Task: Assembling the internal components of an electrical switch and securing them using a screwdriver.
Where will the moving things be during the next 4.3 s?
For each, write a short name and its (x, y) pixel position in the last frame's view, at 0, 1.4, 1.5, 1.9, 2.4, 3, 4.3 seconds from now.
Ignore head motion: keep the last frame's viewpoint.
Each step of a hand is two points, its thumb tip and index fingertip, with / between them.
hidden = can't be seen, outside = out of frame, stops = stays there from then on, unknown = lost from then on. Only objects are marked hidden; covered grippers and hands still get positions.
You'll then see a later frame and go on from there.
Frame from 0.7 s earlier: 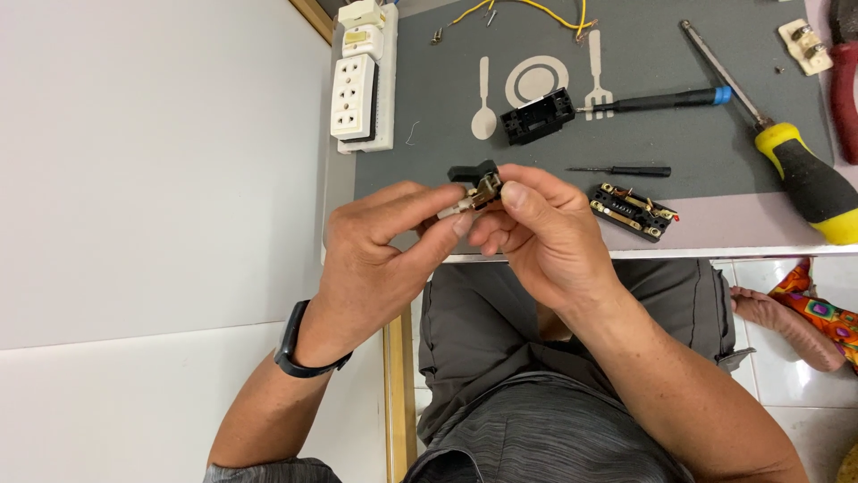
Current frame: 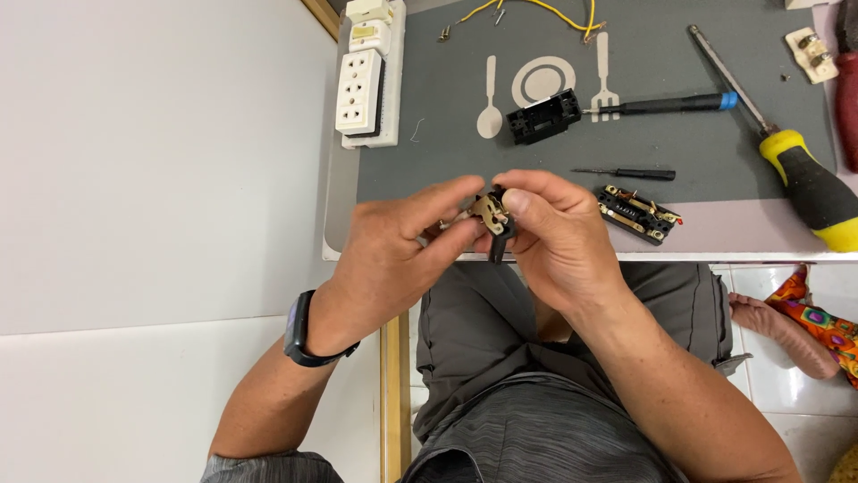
black and brass switch mechanism: (491, 219) (470, 213) (472, 219) (471, 227) (472, 237) stops
left hand: (475, 222)/(485, 182) (464, 235)/(481, 189) (464, 240)/(484, 201) (459, 245)/(488, 208) (458, 246)/(485, 215) (461, 248)/(488, 214) (461, 240)/(486, 216)
right hand: (509, 199)/(499, 177) (485, 240)/(514, 188) (484, 241)/(523, 189) (482, 244)/(506, 226) (482, 254)/(505, 239) (491, 261)/(537, 218) (486, 257)/(519, 232)

